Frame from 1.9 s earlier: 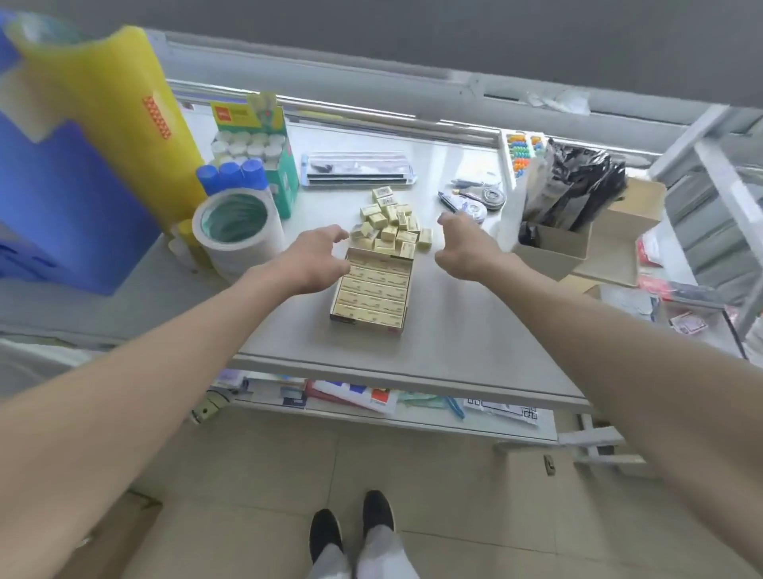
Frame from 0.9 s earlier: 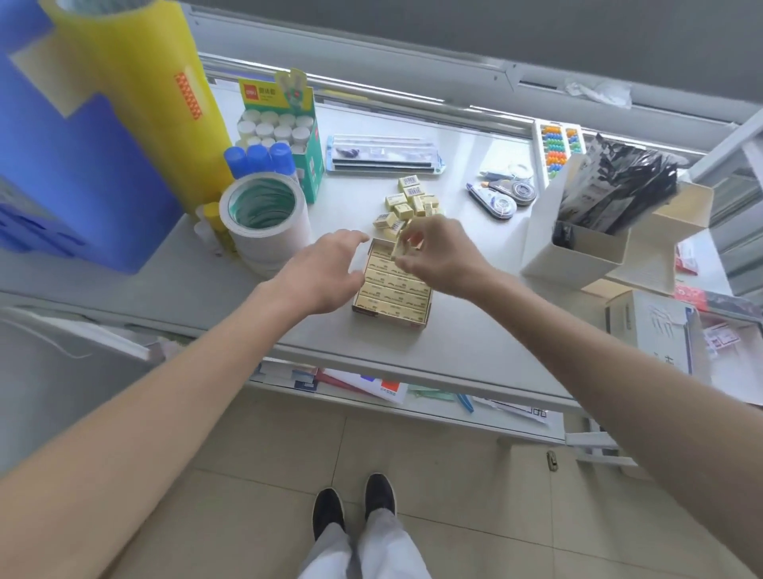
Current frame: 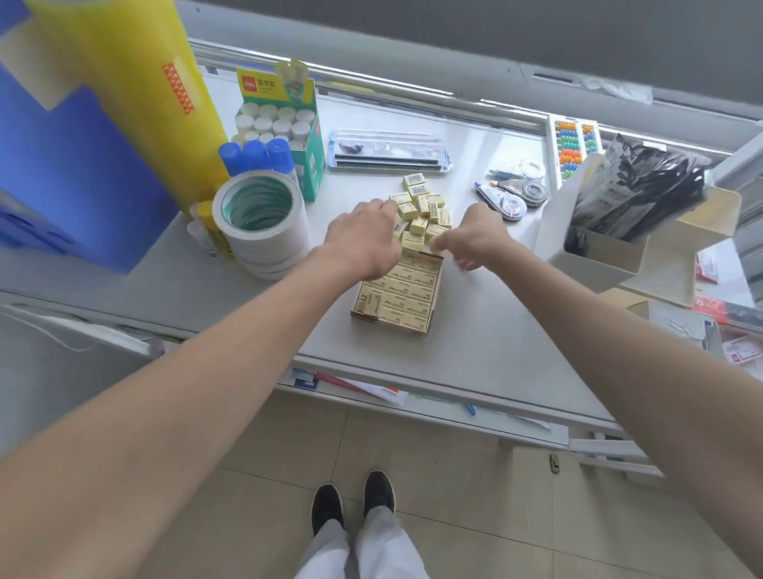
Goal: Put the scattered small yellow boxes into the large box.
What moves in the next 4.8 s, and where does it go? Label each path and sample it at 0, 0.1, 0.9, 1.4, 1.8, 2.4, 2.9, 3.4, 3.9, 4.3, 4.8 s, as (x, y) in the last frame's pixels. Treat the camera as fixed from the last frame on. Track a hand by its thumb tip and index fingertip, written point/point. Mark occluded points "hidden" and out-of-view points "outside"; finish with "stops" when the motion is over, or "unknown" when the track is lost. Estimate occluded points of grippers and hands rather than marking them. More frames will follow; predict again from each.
small yellow box: (434, 245) (434, 245) (375, 283) stops
small yellow box: (436, 230) (436, 230) (436, 230) (437, 233) (438, 232) (393, 259) (386, 275) stops
small yellow box: hidden hidden hidden (413, 240) (413, 240) (413, 240) (413, 240) (410, 240) (390, 248) (394, 263) (394, 263)
left hand: (391, 234)/(392, 204) (392, 232)/(393, 204) (352, 279)/(354, 239) (375, 238)/(376, 202) (370, 242)/(380, 210) (359, 271)/(370, 230) (353, 256)/(358, 216) (381, 239)/(385, 198) (375, 242)/(388, 196) (375, 243)/(390, 196) (408, 226)/(409, 189)
right hand: (435, 247)/(454, 247) (434, 246)/(446, 244) (370, 282)/(369, 274) (445, 235)/(438, 226) (436, 236)/(446, 230) (398, 264)/(397, 250) (437, 238)/(433, 229) (415, 231)/(427, 233) (402, 250)/(400, 239) (414, 255)/(407, 252) (437, 233)/(445, 215)

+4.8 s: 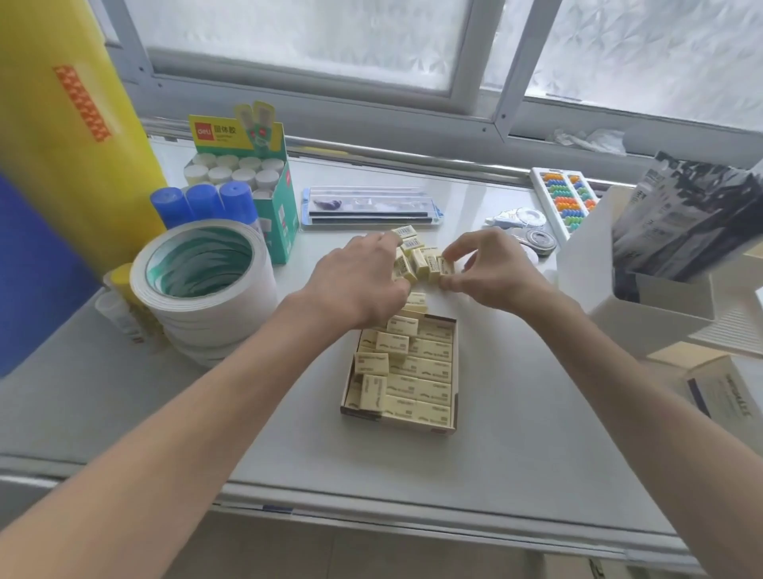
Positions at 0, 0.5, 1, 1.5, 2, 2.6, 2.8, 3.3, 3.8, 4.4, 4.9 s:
small yellow box: (445, 267) (431, 319) (429, 333) stops
small yellow box: (432, 265) (432, 265) (432, 265) (446, 249) (414, 361) (408, 369) stops
small yellow box: (418, 263) (418, 263) (418, 263) (418, 263) (418, 263) (418, 263) (417, 253) (419, 263) (441, 376) stops
small yellow box: hidden (431, 245) (431, 245) (431, 245) (431, 245) (431, 245) (431, 245) (431, 245) (431, 245) (427, 246) (422, 284)
left hand: (405, 271)/(402, 228) (393, 283)/(406, 230) (390, 273)/(398, 225) (375, 265)/(382, 222) (368, 288)/(378, 240) (369, 274)/(372, 231) (380, 259)/(377, 223) (388, 276)/(390, 234) (390, 336)/(398, 282) (390, 248)/(383, 217) (381, 261)/(382, 221)
right hand: (439, 281)/(445, 259) (424, 338)/(428, 307) (441, 256)/(443, 236) (437, 266)/(453, 238) (402, 382)/(405, 343) (437, 256)/(427, 233) (412, 259)/(407, 231) (417, 277)/(417, 254) (432, 388)/(433, 357) (424, 249)/(428, 237) (419, 293)/(423, 280)

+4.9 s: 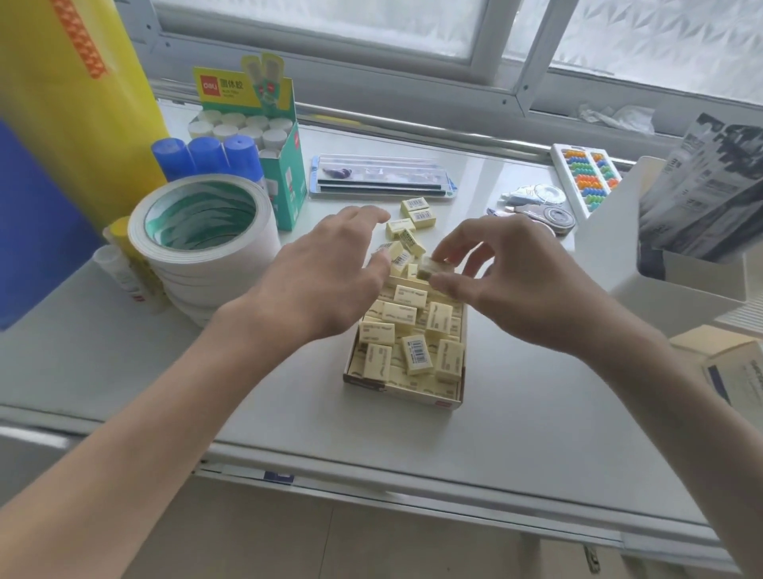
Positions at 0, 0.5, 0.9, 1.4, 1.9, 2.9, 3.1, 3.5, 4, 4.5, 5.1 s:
small yellow box: (433, 266) (435, 319) stops
small yellow box: (421, 274) (421, 274) (420, 272) (394, 303) stops
small yellow box: (389, 250) (389, 250) (389, 250) (389, 250) (389, 252) (432, 292) stops
small yellow box: (412, 242) (412, 242) (412, 242) (412, 242) (412, 242) (412, 242) (412, 242) (409, 242) (433, 253) (435, 302) (435, 302)
left hand: (391, 241)/(393, 199) (386, 229)/(393, 189) (375, 239)/(381, 208) (377, 252)/(384, 212) (366, 245)/(375, 202) (367, 266)/(383, 220) (368, 259)/(381, 215) (381, 241)/(383, 205) (387, 256)/(397, 212) (374, 247)/(383, 205) (380, 239)/(383, 206)
right hand: (431, 274)/(434, 261) (432, 260)/(431, 257) (421, 275)/(429, 267) (392, 297)/(396, 294) (393, 251)/(398, 236) (446, 302)/(435, 287) (468, 266)/(442, 267) (406, 245)/(413, 251) (436, 263)/(434, 243) (441, 233)/(437, 230) (421, 228)/(424, 220)

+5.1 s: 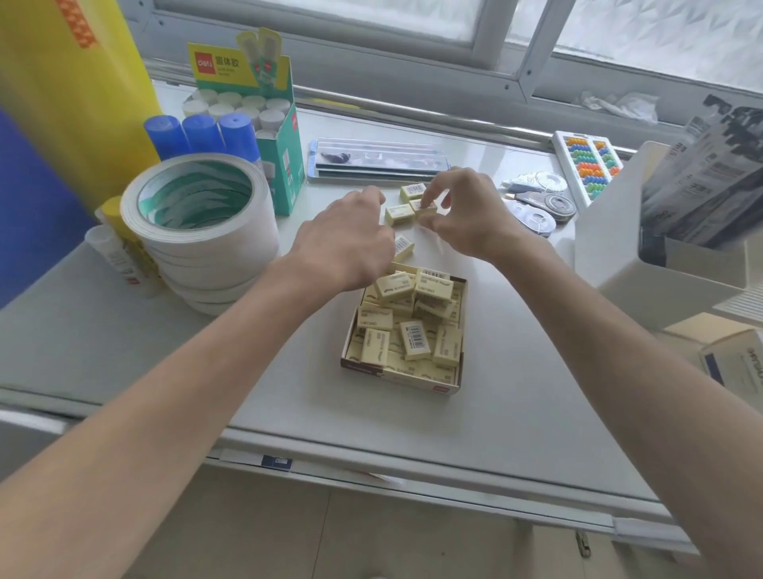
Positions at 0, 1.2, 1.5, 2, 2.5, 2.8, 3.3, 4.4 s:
small yellow box: (423, 208) (401, 274) stops
small yellow box: (412, 192) (412, 192) (412, 192) (427, 193) (413, 316) (398, 323) (401, 328) (401, 328)
small yellow box: (399, 215) (399, 215) (399, 215) (399, 215) (399, 215) (399, 215) (399, 215) (451, 336)
left hand: (379, 223)/(382, 190) (347, 261)/(364, 215) (359, 233)/(366, 203) (369, 229)/(390, 191) (341, 271)/(375, 218) (340, 269)/(380, 215) (347, 246)/(369, 204) (337, 298)/(365, 244)
right hand: (420, 214)/(424, 206) (408, 224)/(395, 223) (445, 200)/(423, 185) (435, 198)/(434, 187) (414, 335)/(416, 323) (397, 342)/(408, 344) (425, 219)/(404, 198) (442, 343)/(445, 331)

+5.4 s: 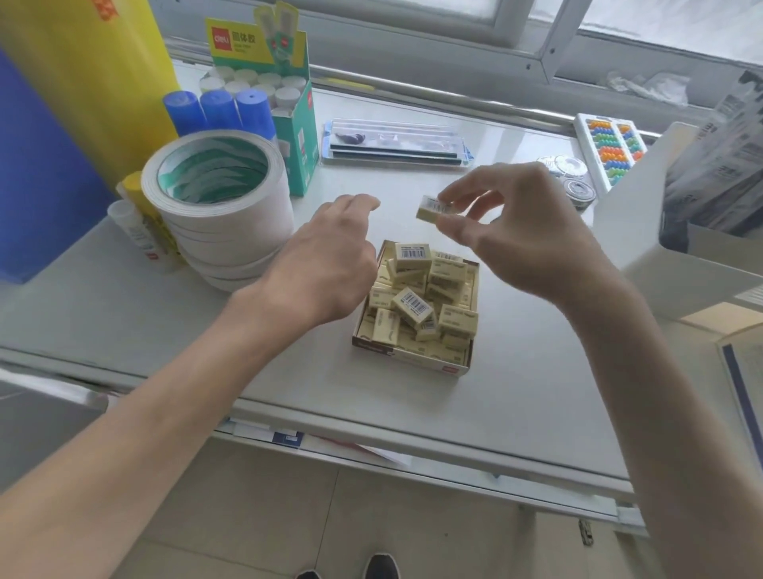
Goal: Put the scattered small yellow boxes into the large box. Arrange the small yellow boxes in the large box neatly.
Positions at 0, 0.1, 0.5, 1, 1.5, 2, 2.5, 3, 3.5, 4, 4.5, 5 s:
small yellow box: (458, 320) (458, 320) (458, 320) (458, 320) (458, 320) (458, 320) (460, 320) (462, 317) (454, 322) (454, 311) (459, 338) (450, 350)
small yellow box: (435, 210) (426, 226) (418, 287) (422, 293) stops
left hand: (354, 236)/(374, 192) (354, 238)/(374, 193) (355, 247)/(375, 203) (358, 271)/(381, 222) (380, 327)/(392, 275) (383, 330)/(394, 283) (408, 324)/(401, 283) (406, 310)/(377, 305) (442, 318)/(399, 291) (436, 296)/(398, 272) (402, 334)/(398, 324) (439, 357)/(437, 341)
right hand: (439, 218)/(441, 198) (429, 236)/(434, 212) (421, 296)/(426, 273) (461, 314)/(466, 298) (463, 340)/(466, 314) (458, 338)/(464, 309) (455, 334)/(458, 308) (461, 327)/(461, 307) (449, 341)/(450, 310) (453, 328)/(456, 301) (462, 354)/(457, 325) (450, 365)/(447, 337)

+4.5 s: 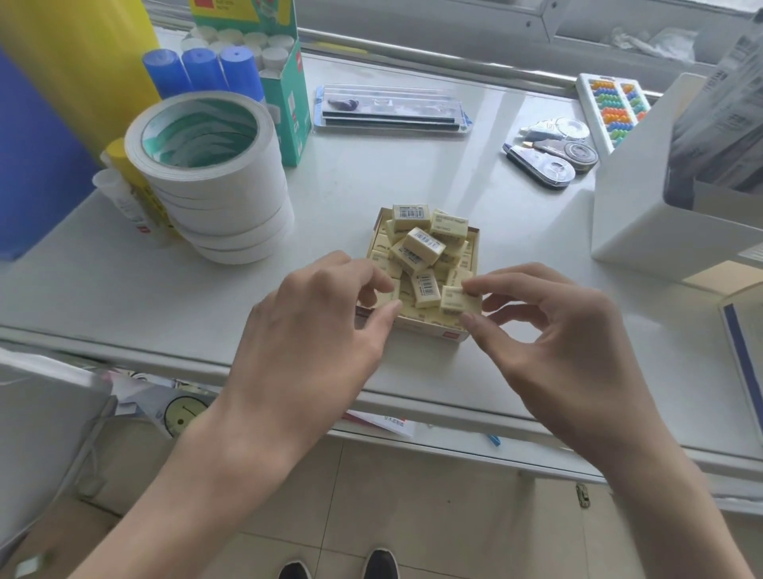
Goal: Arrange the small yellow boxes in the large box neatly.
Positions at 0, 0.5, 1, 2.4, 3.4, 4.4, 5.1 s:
small yellow box: (460, 301) (451, 314) (469, 302) (458, 293) (450, 311) stops
left hand: (402, 298)/(398, 289) (440, 320)/(438, 305) (429, 287)/(440, 261) (443, 299)/(447, 285) (437, 308)/(450, 291) (437, 308)/(442, 302) (397, 281)/(439, 271)
right hand: (463, 317)/(458, 288) (451, 329)/(447, 301) (469, 321)/(481, 277) (473, 308)/(469, 281) (458, 325)/(450, 296) (459, 309)/(455, 307) (453, 278)/(470, 272)

